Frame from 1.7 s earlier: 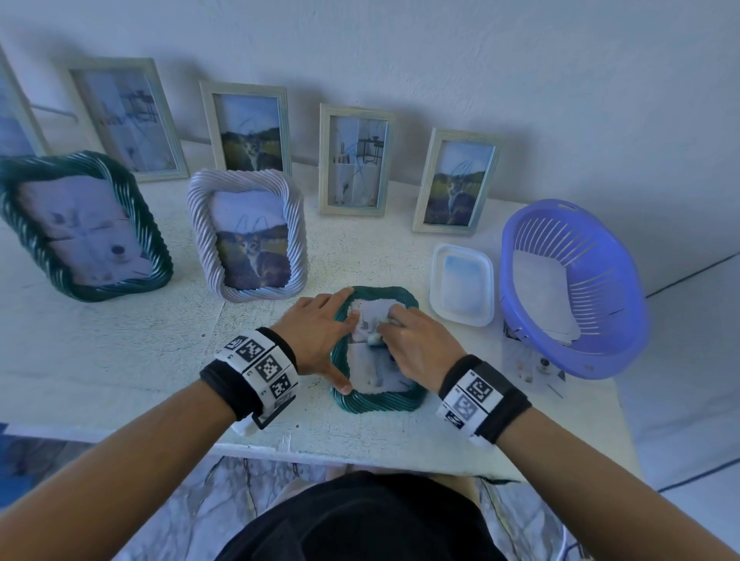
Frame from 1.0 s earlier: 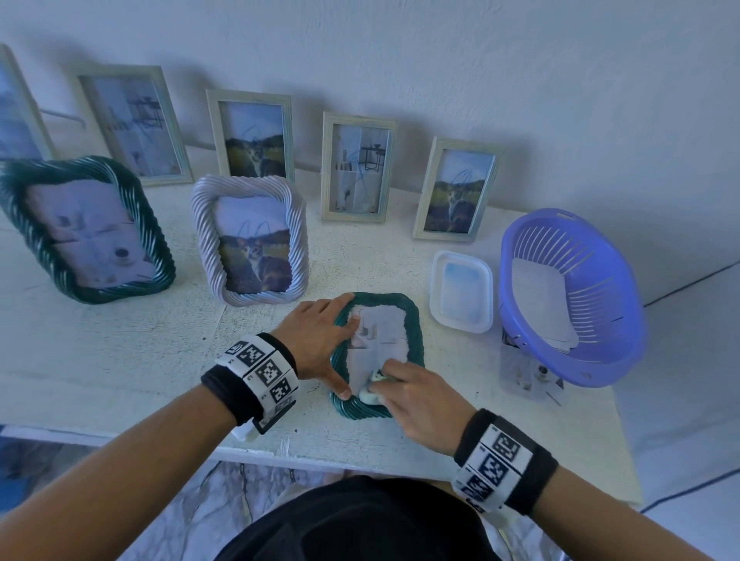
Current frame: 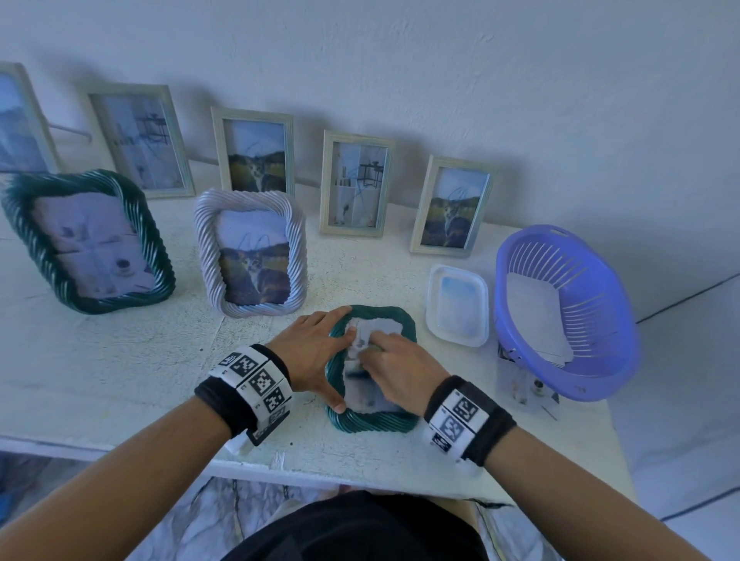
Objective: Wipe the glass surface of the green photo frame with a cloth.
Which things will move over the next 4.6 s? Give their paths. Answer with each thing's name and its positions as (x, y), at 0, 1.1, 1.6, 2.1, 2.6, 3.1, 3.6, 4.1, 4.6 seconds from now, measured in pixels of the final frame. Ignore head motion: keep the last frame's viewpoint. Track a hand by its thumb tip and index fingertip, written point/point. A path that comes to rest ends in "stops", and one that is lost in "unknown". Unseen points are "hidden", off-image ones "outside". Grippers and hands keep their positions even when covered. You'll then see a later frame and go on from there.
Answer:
green twisted-rim photo frame: (370, 369) (375, 368) (375, 368) (375, 370) (366, 345) (359, 338) (395, 319) (387, 273) (383, 269)
pale green and blue cloth: (365, 350) (447, 292) (456, 306) stops
left hand: (345, 408)/(357, 326) (347, 407)/(358, 325) (349, 405)/(350, 316) (371, 372)/(347, 322) (377, 315)/(364, 294) (375, 317)/(349, 273) (339, 275)/(355, 281) (344, 225)/(356, 247) (343, 219)/(345, 244)
right hand: (379, 370)/(368, 369) (454, 299)/(454, 274) (417, 345)/(423, 320) (416, 350)/(415, 347) (384, 340)/(386, 314) (402, 328)/(410, 326) (448, 274)/(409, 277) (441, 234)/(415, 249) (424, 250)/(415, 264)

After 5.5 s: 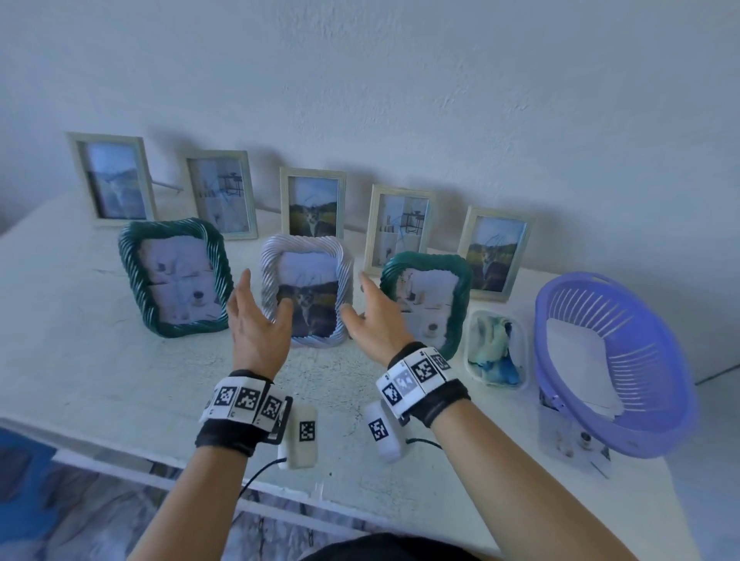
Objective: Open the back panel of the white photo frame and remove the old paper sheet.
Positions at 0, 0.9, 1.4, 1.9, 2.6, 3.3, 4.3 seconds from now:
white twisted-rim photo frame: (306, 290) (396, 398) (415, 405) (416, 417) (414, 448) stops
brown cardboard back panel: hidden hidden hidden (417, 421) (416, 447) stops
old deer photo sheet: (308, 295) (394, 395) (407, 400) hidden hidden hidden hidden
left hand: (286, 302)/(250, 272) (384, 395)/(352, 350) (431, 439)/(401, 350) (377, 415)/(366, 407) (371, 433)/(366, 423) (371, 429)/(366, 420) (388, 380)/(375, 383)
right hand: (342, 303)/(357, 272) (448, 386)/(445, 381) (457, 373)/(433, 365) (476, 406)/(478, 398) (453, 417)/(446, 390) (461, 430)/(454, 402) (434, 449)/(431, 415)

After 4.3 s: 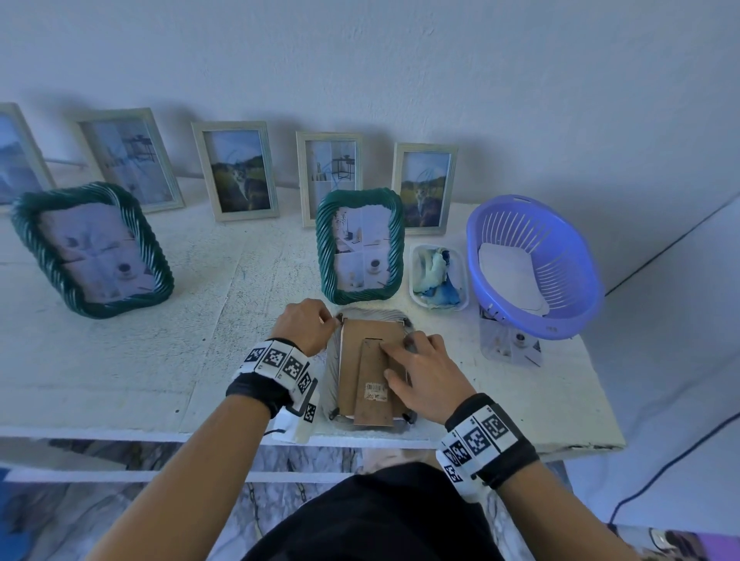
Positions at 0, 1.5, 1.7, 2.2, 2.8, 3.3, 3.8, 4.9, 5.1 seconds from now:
brown cardboard back panel: (372, 370) (372, 370) (372, 371) (370, 370) (443, 356) (444, 370) stops
old deer photo sheet: hidden hidden hidden hidden (372, 370) (372, 370) (370, 369) (465, 338) (501, 368)
left hand: (340, 319)/(329, 325) (351, 404)/(337, 331) (347, 407)/(332, 331) (338, 406)/(339, 357) (334, 402)/(339, 358) (336, 404)/(340, 355) (337, 405)/(337, 356) (339, 396)/(337, 359) (336, 388)/(332, 353)
right hand: (388, 369)/(383, 342) (408, 403)/(387, 380) (405, 401)/(387, 380) (352, 380)/(386, 370) (456, 358)/(438, 340) (430, 384)/(439, 380) (366, 422)/(379, 384) (491, 374)/(473, 339) (526, 400)/(514, 368)

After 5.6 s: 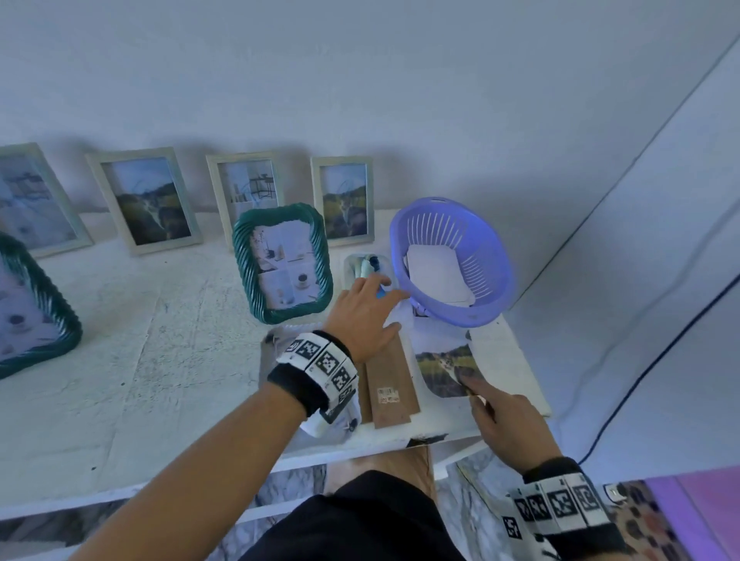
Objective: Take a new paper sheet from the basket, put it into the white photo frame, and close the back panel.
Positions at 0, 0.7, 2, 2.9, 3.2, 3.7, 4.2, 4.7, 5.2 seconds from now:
brown cardboard back panel: (386, 381) (386, 381) (386, 381) (386, 381) (386, 381) (386, 381) (386, 381) (380, 378) (337, 375)
old deer photo sheet: (445, 360) (439, 325) (437, 333) stops
new deer photo sheet with white back: hidden hidden (429, 276) (310, 318) (303, 364) (305, 383) (304, 383) stops
left hand: (398, 322)/(404, 291) (417, 285)/(417, 275) (415, 303)/(410, 288) (277, 334)/(281, 328) (275, 383)/(271, 377) (281, 393)/(270, 353) (276, 386)/(270, 360) (273, 388)/(268, 365) (272, 389)/(271, 367)
right hand: (474, 401)/(461, 376) (453, 340)/(444, 323) (427, 271)/(429, 223) (344, 295)/(343, 272) (330, 361)/(335, 348) (329, 370)/(339, 354) (337, 358)/(343, 344) (366, 385)/(396, 369) (324, 376)/(360, 368)

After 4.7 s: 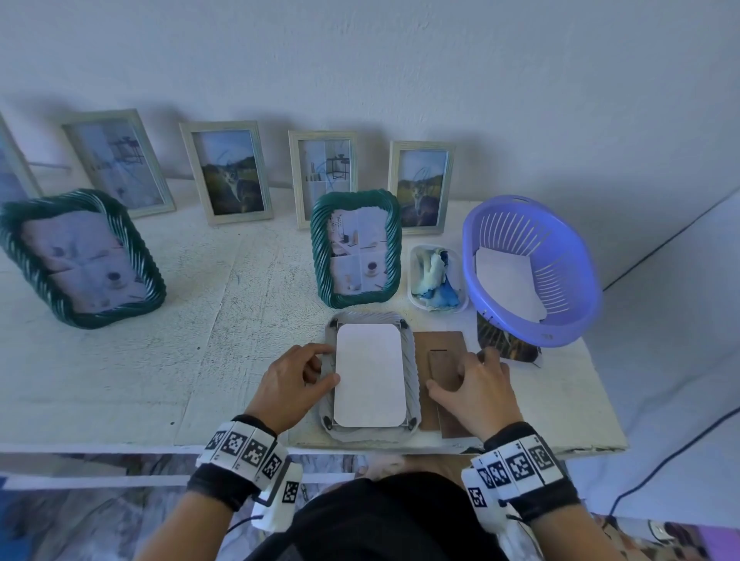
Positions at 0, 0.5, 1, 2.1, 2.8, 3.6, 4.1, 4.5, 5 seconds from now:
brown cardboard back panel: (443, 381) (405, 374) (372, 377) stops
left hand: (336, 375)/(332, 350) (334, 375)/(335, 353) (333, 373)/(336, 353) (375, 405)/(364, 356) (374, 406)/(363, 356) (336, 426)/(327, 418) (328, 444)/(338, 424) (329, 441)/(340, 427) (351, 391)/(353, 376)
right hand: (427, 385)/(459, 373) (392, 372)/(427, 369) (352, 376)/(388, 353) (405, 424)/(422, 419) (410, 424)/(417, 423) (378, 446)/(379, 410) (376, 445)/(377, 411) (377, 444)/(375, 410) (385, 384)/(391, 360)

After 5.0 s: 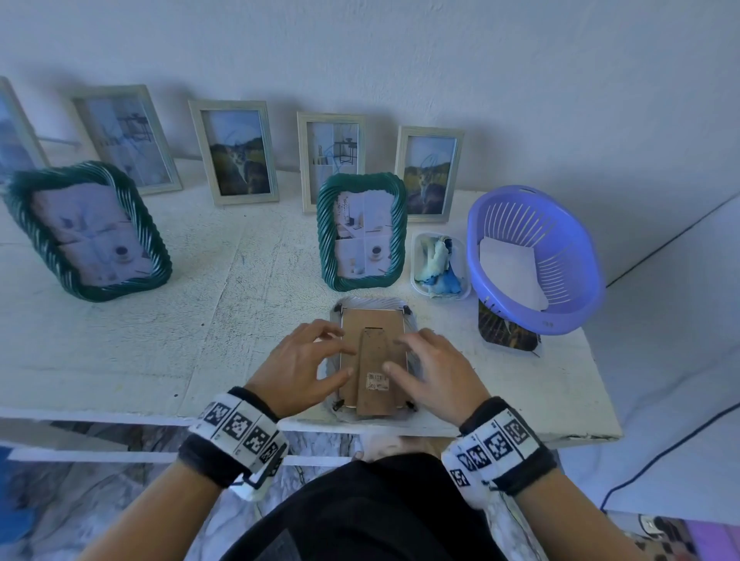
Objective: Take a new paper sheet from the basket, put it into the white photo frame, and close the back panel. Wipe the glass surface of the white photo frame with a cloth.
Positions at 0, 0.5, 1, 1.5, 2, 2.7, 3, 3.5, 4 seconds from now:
pale green and blue cloth: (438, 266) (438, 266) (438, 266) (438, 266) (438, 266) (438, 266) (438, 266) (438, 266) (426, 243)
white twisted-rim photo frame: (372, 360) (377, 358) (375, 358) (373, 360) (373, 360) (368, 347) (390, 338) (380, 353) (382, 356)
new deer photo sheet with white back: hidden hidden hidden hidden hidden hidden (390, 336) (381, 351) (383, 353)
left hand: (352, 370)/(354, 356) (377, 370)/(376, 337) (375, 365)/(377, 337) (356, 337)/(339, 308) (350, 322)/(345, 308) (349, 303)/(340, 285) (375, 308)/(375, 299) (347, 356)/(349, 336) (347, 362)/(350, 343)
right hand: (385, 364)/(392, 342) (420, 337)/(407, 314) (411, 340)/(398, 311) (389, 352)/(389, 330) (390, 353)/(389, 330) (365, 340)/(370, 314) (429, 326)/(419, 318) (420, 337)/(424, 342) (419, 260)/(433, 242)

